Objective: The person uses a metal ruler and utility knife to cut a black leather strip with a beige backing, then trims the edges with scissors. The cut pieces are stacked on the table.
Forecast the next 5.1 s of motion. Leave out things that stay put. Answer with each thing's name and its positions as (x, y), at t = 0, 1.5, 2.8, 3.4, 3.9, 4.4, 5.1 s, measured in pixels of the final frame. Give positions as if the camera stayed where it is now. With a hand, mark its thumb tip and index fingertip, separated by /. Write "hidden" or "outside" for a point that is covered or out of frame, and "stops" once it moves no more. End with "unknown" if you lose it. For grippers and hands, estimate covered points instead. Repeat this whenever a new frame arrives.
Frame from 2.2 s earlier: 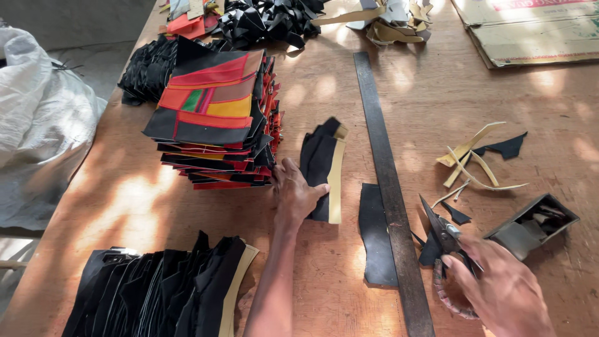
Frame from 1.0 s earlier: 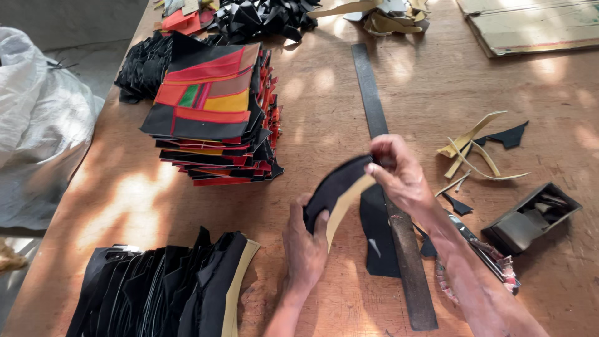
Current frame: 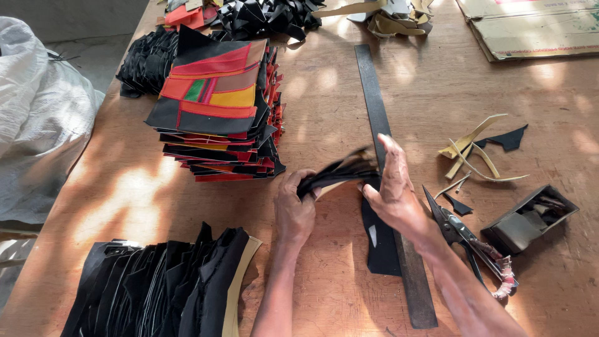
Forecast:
stack of black and beige leather strips: (337, 175) (354, 143) (314, 135) (323, 134) stops
single black leather strip with beige edge: (380, 239) (380, 239) (380, 239) (380, 239) (407, 219) (408, 216) (426, 211)
long metal ruler: (388, 176) (388, 176) (388, 176) (388, 176) (398, 166) (406, 175) (411, 173)
left hand: (320, 188)/(316, 174) (297, 160)/(270, 141) (302, 162)/(284, 136) (372, 190)/(367, 173) (382, 212)/(372, 199) (373, 210)/(368, 200) (384, 236)/(366, 181)
right hand: (359, 180)/(380, 135) (270, 138)/(269, 116) (336, 160)/(330, 107) (433, 254)/(435, 228) (417, 284)/(437, 250) (430, 281)/(460, 268) (442, 286)/(463, 282)

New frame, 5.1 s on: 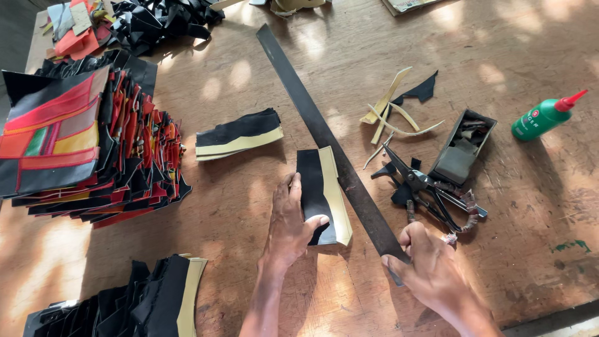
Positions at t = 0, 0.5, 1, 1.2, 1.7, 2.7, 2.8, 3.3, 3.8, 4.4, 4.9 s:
single black leather strip with beige edge: (323, 196) (326, 189) (327, 185) (344, 170) stops
long metal ruler: (331, 152) (338, 151) (316, 160) stops
scissors with wrapped handles: (426, 192) (426, 192) (426, 192) (426, 192) (410, 194) (390, 173) (396, 173) stops
metal utility knife: (465, 203) (465, 203) (465, 203) (465, 203) (439, 198) (472, 165) (466, 162) (453, 183) (452, 193) (474, 177) (457, 182)
small box with sharpening stone: (463, 148) (463, 148) (463, 148) (463, 148) (463, 148) (463, 148) (463, 148) (446, 166) stops
left hand: (328, 220)/(295, 171) (327, 204)/(308, 175) (319, 204)/(310, 181) (339, 195)/(334, 180) (394, 207)/(391, 189) (418, 203)/(406, 160) (452, 196)/(420, 147) (436, 212)/(409, 163) stops
right hand: (385, 254)/(405, 244) (401, 230)/(389, 235) (373, 287)/(383, 273) (432, 230)/(450, 202) (448, 218)/(441, 197) (468, 186)/(469, 159) (476, 180)/(476, 147) (455, 207)/(437, 173) (469, 196)/(438, 177) (463, 194)/(446, 159) (454, 201)/(438, 184)

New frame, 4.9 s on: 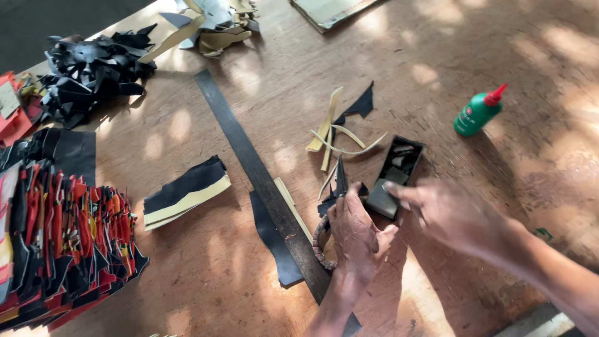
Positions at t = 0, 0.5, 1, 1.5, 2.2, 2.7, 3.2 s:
metal utility knife: (407, 198) (417, 190) (417, 197) (436, 183) (360, 248) (331, 319) (333, 323)
small box with sharpening stone: (395, 177) (394, 177) (393, 178) (406, 169) stops
left hand: (395, 228)/(358, 184) (394, 229)/(356, 184) (395, 228)/(357, 182) (418, 218)/(376, 177) (281, 240)/(264, 211) (285, 237)/(269, 209) (291, 244)/(275, 201)
right hand: (414, 211)/(396, 195) (450, 198)/(399, 197) (422, 207)/(397, 181) (426, 196)/(431, 155) (360, 266)/(360, 226) outside/(346, 275) outside/(347, 279)

